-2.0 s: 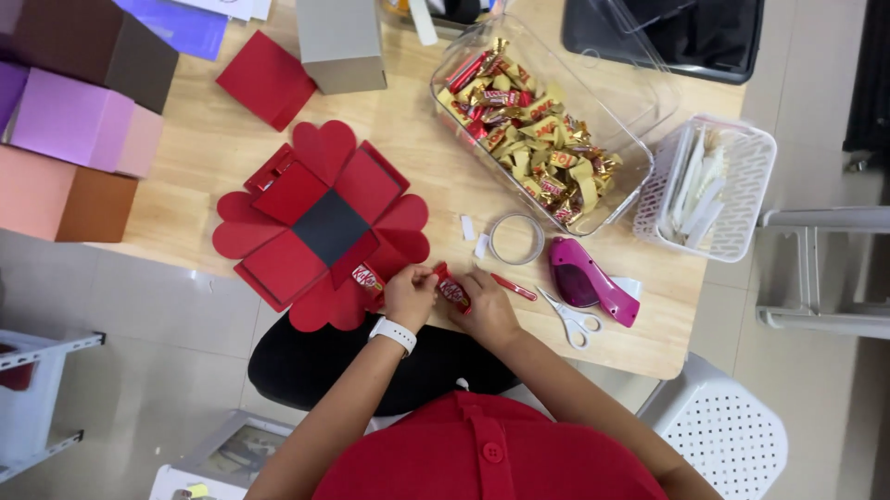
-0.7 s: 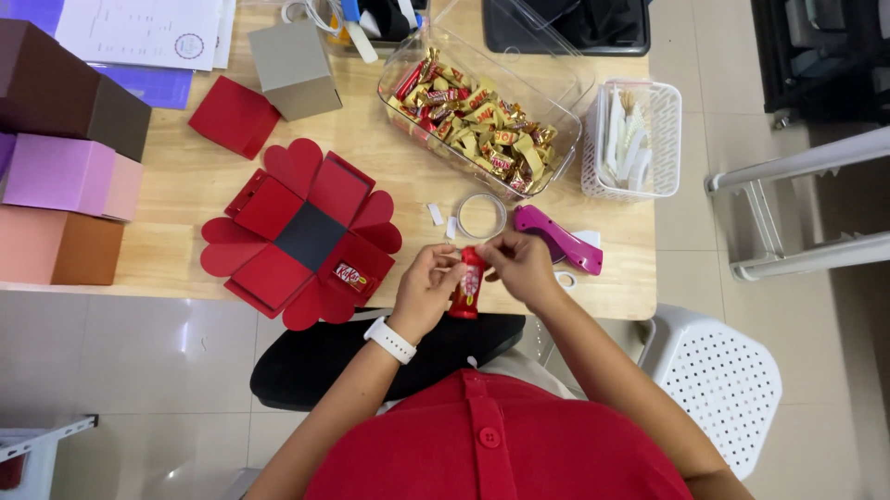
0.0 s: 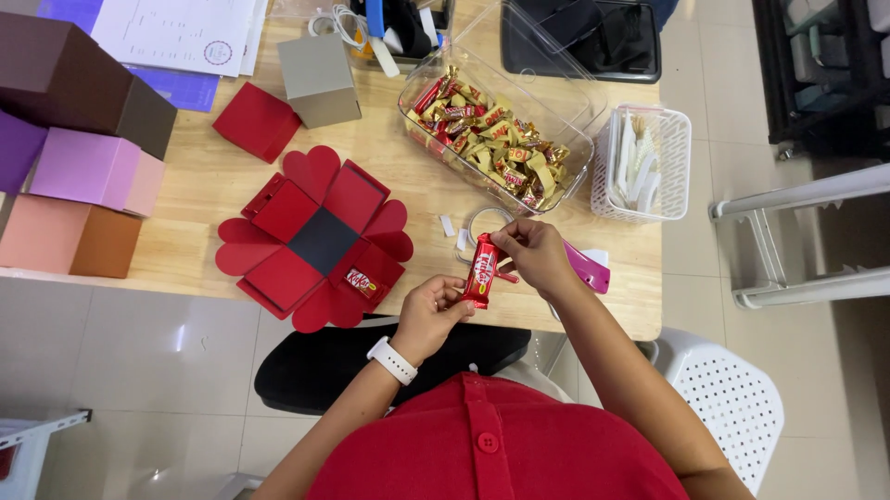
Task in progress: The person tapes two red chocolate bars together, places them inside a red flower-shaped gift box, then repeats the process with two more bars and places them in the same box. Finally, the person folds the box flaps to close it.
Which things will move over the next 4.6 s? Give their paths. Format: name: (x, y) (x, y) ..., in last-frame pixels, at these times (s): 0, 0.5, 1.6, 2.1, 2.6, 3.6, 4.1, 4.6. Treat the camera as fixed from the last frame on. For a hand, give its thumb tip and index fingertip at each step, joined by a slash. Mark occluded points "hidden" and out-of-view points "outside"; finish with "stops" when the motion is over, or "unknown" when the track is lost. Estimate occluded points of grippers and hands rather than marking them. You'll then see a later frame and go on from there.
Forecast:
red KitKat bar: (483, 271) (455, 272) (458, 274) (461, 270) (465, 270) (471, 276) (475, 287) (462, 281)
magenta tape dispenser: (584, 268) (584, 268) (584, 268) (584, 268) (584, 268) (584, 268) (584, 268) (560, 255)
left hand: (474, 305)/(467, 285) (450, 269)/(443, 264) (457, 272)/(452, 247) (458, 264)/(462, 247) (468, 257)/(466, 239) (477, 258)/(468, 243) (479, 279)/(473, 268) (468, 295)/(470, 295)
right hand: (492, 234)/(494, 241) (464, 245)/(463, 239) (466, 253)/(473, 240) (470, 251)/(471, 232) (472, 247)/(478, 234) (473, 261)/(472, 249) (485, 271)/(483, 268) (578, 291)/(578, 243)

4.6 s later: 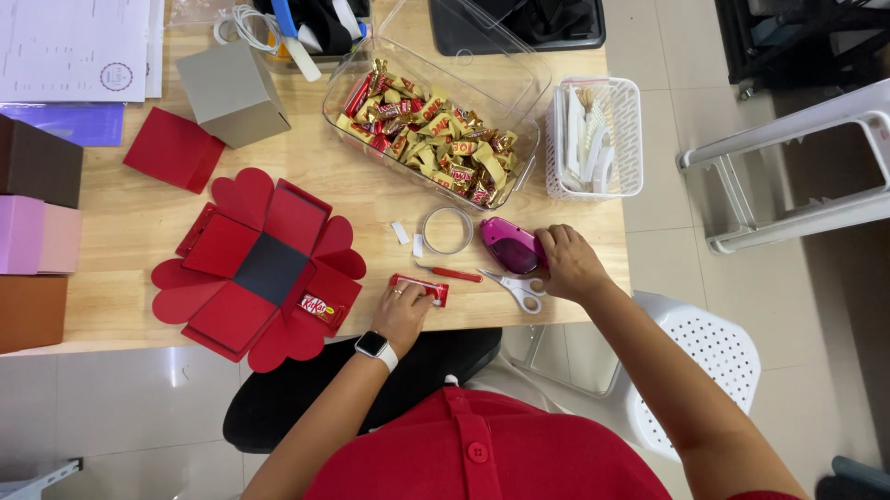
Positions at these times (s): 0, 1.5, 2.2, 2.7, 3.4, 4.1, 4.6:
red KitKat bar: (420, 290) hidden (426, 294) (426, 294) (431, 283) (422, 248) (414, 259)
magenta tape dispenser: (517, 247) (433, 305) (518, 254) stops
left hand: (429, 303)/(432, 301) (420, 265)/(414, 264) (384, 263)/(418, 252) (439, 309)/(440, 254) (423, 276)/(435, 260) (424, 255)/(420, 237) (418, 260)/(417, 233)
right hand: (541, 281)/(535, 231) (488, 329)/(484, 290) (501, 256)/(499, 237) (461, 261)/(461, 260) (450, 267)/(451, 215) (433, 235)/(423, 198) (429, 234)/(419, 210)

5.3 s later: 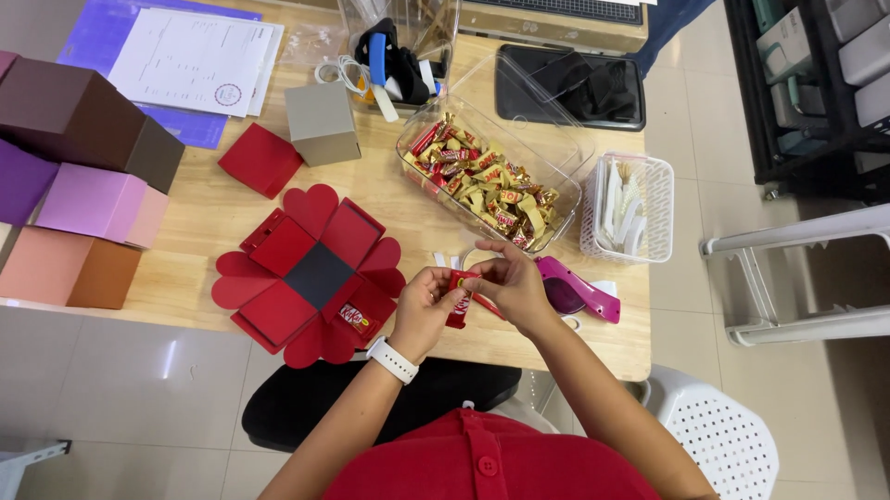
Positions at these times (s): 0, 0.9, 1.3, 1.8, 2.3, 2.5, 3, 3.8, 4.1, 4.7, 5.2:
red KitKat bar: (459, 299) (488, 312) (494, 314) (503, 308) (509, 313) (508, 316) (494, 335) (459, 304) (439, 302) stops
magenta tape dispenser: (574, 290) (574, 290) (574, 290) (574, 290) (574, 290) (574, 290) (574, 290) (565, 292) (520, 323) (506, 329) (564, 299)
left hand: (464, 291)/(457, 275) (474, 345)/(491, 342) (470, 339)/(487, 342) (475, 337)/(489, 341) (469, 341)/(488, 341) (468, 346)/(491, 342) (479, 351)/(491, 346) (458, 324)/(461, 313) (465, 325)/(477, 298) (474, 308)/(472, 303) (445, 301)/(457, 291)
right hand: (461, 289)/(475, 243) (507, 330)/(508, 325) (496, 342)/(501, 331) (497, 344)/(498, 326) (499, 348)/(492, 332) (500, 354)/(492, 335) (467, 327)/(465, 323) (586, 327)/(584, 292) (552, 354)/(542, 320) (542, 357)/(528, 323) (593, 326)/(589, 296)

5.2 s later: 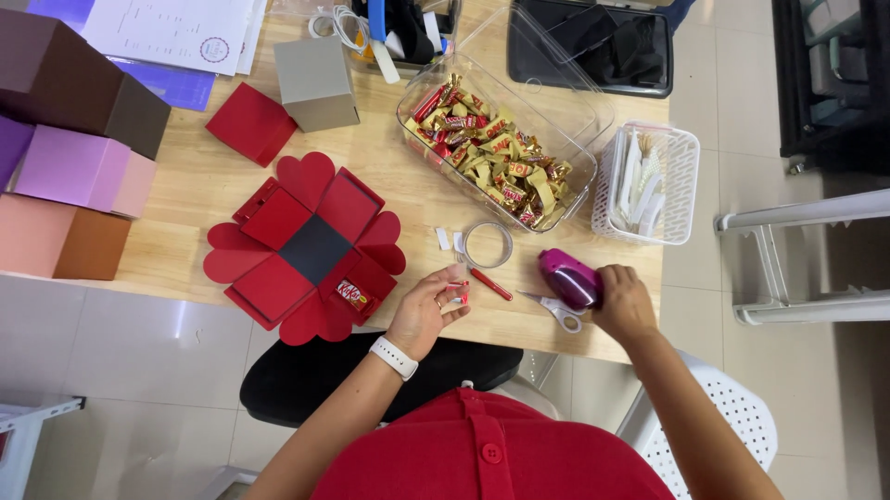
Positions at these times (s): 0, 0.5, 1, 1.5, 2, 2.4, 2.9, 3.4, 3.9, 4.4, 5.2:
red KitKat bar: (456, 294) (456, 294) (456, 294) (456, 294) (456, 294) (432, 298) (441, 289) (442, 291) (448, 288) stops
red KitKat bar: (353, 294) (353, 294) (353, 294) (355, 291) (363, 290) (374, 296) (394, 320) (407, 326) (426, 314) (442, 307) (438, 318)
magenta tape dispenser: (572, 279) (593, 278) stops
left hand: (446, 280)/(459, 269) (431, 284)/(459, 273) (403, 310)/(393, 294) (366, 298)/(351, 295) (371, 305)/(352, 287) (379, 308)/(360, 286) (398, 319)/(390, 291) (402, 297)/(404, 297) (422, 283)/(421, 283) (440, 276)/(440, 275) (453, 285)/(451, 280)
right hand: (600, 306)/(598, 276) (493, 291)/(493, 282) (480, 277)/(482, 276) (485, 293)/(487, 289) (481, 299)/(481, 292) (453, 306)/(436, 286) (463, 285)/(441, 248) (457, 282)/(426, 238) (449, 297)/(446, 249) (444, 340)/(453, 282) (447, 291)/(453, 254)

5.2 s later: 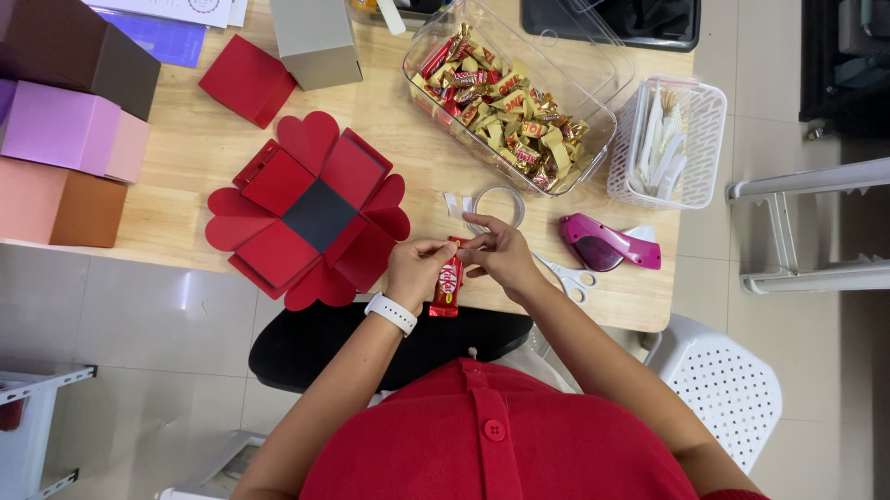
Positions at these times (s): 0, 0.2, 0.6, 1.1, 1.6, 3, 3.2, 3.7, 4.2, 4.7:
red KitKat bar: (448, 283) (454, 292) (471, 278) (475, 294) (463, 291) (480, 291) stops
left hand: (462, 249)/(460, 244) (471, 256)/(467, 249) (472, 281)/(462, 269) (479, 280)/(474, 272) (470, 267)/(466, 260) (478, 296)/(481, 292) (477, 299)/(494, 304) (473, 301)/(487, 308) stops
right hand: (457, 256)/(462, 218) (470, 265)/(472, 233) (487, 262)/(499, 231) (479, 268)/(481, 236) (477, 269)/(490, 231) (507, 264)/(498, 250) (521, 285)/(517, 283) (490, 309)/(491, 297) stops

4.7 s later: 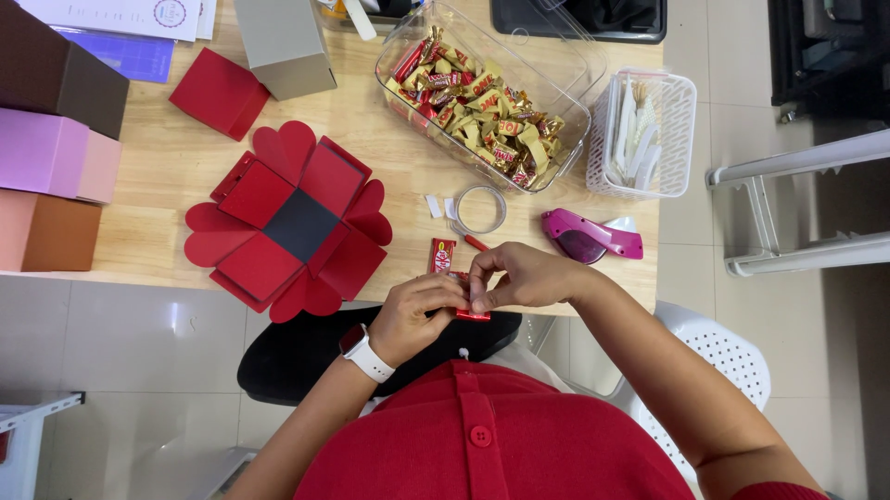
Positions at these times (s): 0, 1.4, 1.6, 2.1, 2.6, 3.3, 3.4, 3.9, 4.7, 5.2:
red KitKat bar: (469, 297) (492, 289) (485, 282) (472, 271) stops
roll of white tape: (480, 210) (480, 210) (480, 210) (483, 208) (460, 211) (458, 230) (461, 230) (465, 228) (442, 287) (438, 292)
white scissors: (563, 272) (563, 272) (563, 272) (563, 272) (563, 272) (563, 272) (563, 272) (563, 272) (551, 275) (547, 286)
left hand: (456, 302)/(467, 309) (463, 285)/(471, 274) (470, 237)/(472, 233) (488, 236)/(486, 236) (458, 245)/(459, 230) (456, 242)/(435, 212) (460, 243)/(441, 216) (457, 240)/(450, 222) (447, 280)/(450, 248) (442, 289)/(447, 252)
right hand: (471, 311)/(476, 300) (493, 280)/(495, 275) (482, 280)/(494, 273) (531, 267)/(535, 256) (466, 242)/(474, 224) (475, 232)/(477, 202) (478, 230)/(477, 203) (486, 233)/(483, 215) (564, 288)/(566, 270) (554, 303)/(549, 283)

